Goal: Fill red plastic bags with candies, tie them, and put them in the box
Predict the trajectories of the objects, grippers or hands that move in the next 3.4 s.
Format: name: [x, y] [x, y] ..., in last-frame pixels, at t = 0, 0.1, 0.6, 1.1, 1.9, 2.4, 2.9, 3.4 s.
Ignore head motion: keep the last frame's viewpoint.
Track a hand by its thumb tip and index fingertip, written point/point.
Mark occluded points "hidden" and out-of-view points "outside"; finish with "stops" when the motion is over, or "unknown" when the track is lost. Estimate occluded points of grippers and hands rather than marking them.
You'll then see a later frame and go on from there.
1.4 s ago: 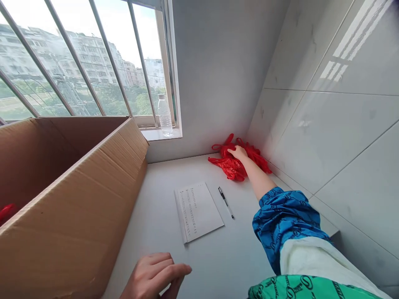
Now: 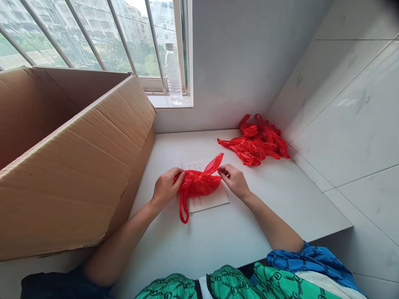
left hand: [185, 174]/[186, 178] [184, 173]/[186, 175] [188, 177]/[191, 173] [199, 189]/[201, 178] [206, 188]/[208, 170] stops
right hand: [220, 174]/[218, 175] [220, 174]/[220, 177] [220, 174]/[219, 171] [220, 186]/[216, 184] [206, 184]/[209, 166] stops

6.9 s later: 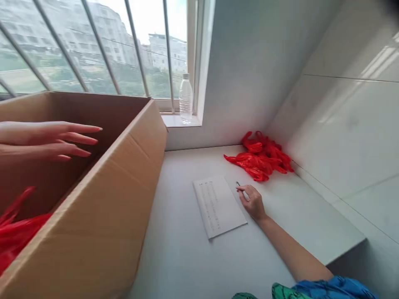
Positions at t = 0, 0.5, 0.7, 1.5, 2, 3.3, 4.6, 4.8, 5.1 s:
tied red plastic bag: hidden [269, 160] [271, 161] [224, 195] [222, 199] [223, 198] [221, 200] stops
right hand: [242, 192]/[237, 190] [261, 154]/[262, 153] [261, 154]/[259, 156] [238, 192]/[242, 199] [236, 192]/[238, 193] [236, 193]/[235, 191] [220, 199]/[219, 183] stops

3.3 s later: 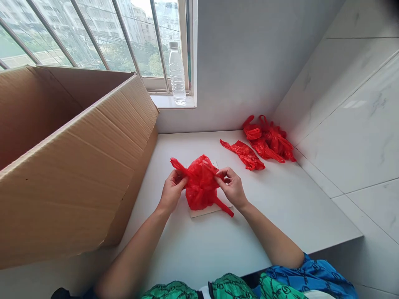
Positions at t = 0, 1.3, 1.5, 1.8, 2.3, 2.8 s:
left hand: [189, 176]/[188, 172] [202, 191]/[204, 174] stops
right hand: [215, 178]/[216, 176] [204, 183]/[205, 168] stops

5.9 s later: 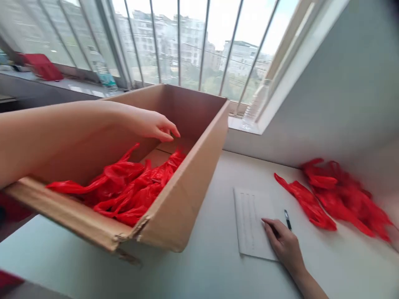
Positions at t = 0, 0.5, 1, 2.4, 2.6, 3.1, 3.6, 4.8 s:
tied red plastic bag: [310, 204] [305, 187] [286, 183] [253, 211] [252, 221] [251, 210] stops
right hand: [266, 227]/[262, 223] [313, 198]/[315, 192] [324, 190]/[305, 190] [284, 203]/[271, 203] [270, 211]/[266, 208] [287, 205]/[283, 207] [263, 215]/[264, 195] [260, 214]/[262, 196]

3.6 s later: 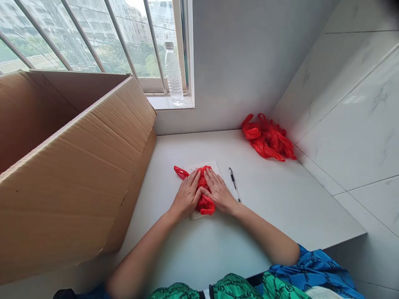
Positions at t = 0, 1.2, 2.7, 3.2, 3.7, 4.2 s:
tied red plastic bag: [203, 189] [202, 189] [203, 181] stops
left hand: [201, 187]/[203, 172] [200, 187]/[201, 172] [191, 192]/[190, 191] [188, 191]/[186, 189] [182, 184]/[185, 180] [199, 188]/[203, 172]
right hand: [201, 189]/[202, 170] [200, 189]/[203, 172] [218, 176]/[215, 173] [220, 174]/[219, 170] [220, 173]/[216, 167] [205, 186]/[207, 169]

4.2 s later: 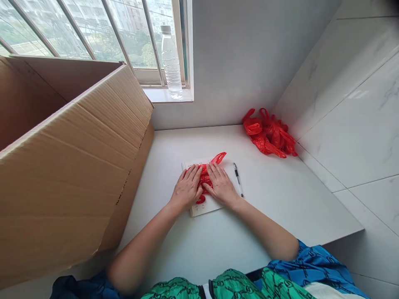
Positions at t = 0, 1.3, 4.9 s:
left hand: [198, 185]/[202, 169] [209, 175]/[205, 174] unknown
right hand: [204, 183]/[206, 166] [232, 161]/[226, 159] [253, 154]/[247, 156]

